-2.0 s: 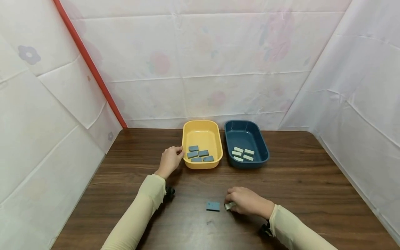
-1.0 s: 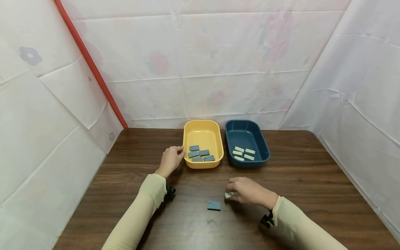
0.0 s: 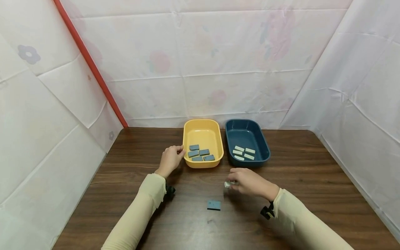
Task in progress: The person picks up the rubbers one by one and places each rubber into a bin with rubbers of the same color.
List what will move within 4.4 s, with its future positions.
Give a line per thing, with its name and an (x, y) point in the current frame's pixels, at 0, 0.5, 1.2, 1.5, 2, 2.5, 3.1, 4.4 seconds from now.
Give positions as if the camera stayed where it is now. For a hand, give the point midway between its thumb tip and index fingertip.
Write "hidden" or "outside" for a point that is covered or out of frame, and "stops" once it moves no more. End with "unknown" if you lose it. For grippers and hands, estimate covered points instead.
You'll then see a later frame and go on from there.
pale green rubber: (229, 184) (230, 178) (237, 163) (238, 158) (242, 150) (245, 146) stops
right hand: (223, 187) (223, 181) (231, 165) (233, 160) (237, 153) (240, 147) (241, 144) (242, 144)

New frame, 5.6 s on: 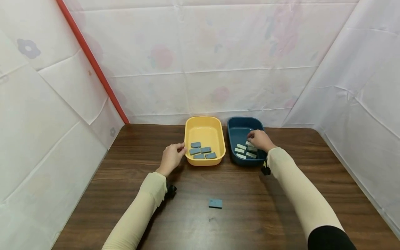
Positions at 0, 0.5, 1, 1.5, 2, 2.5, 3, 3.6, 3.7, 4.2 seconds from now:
left hand: (181, 146) (180, 146) (180, 146) (181, 146) (180, 146) (180, 146) (180, 146) (182, 146) (185, 148) (195, 156)
right hand: (243, 139) (245, 137) (250, 136) (257, 136) (264, 139) (266, 144) (266, 148) stops

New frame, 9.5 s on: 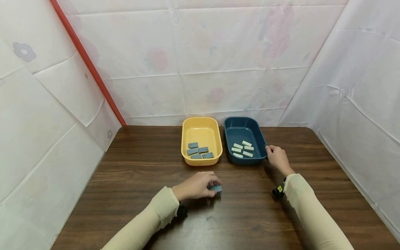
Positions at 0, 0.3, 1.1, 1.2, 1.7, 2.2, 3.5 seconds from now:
blue-grey rubber: (216, 188) (214, 183) (211, 165) (209, 162) (203, 150) (202, 142) (204, 142)
left hand: (213, 190) (212, 185) (208, 166) (207, 163) (199, 151) (198, 142) (200, 142)

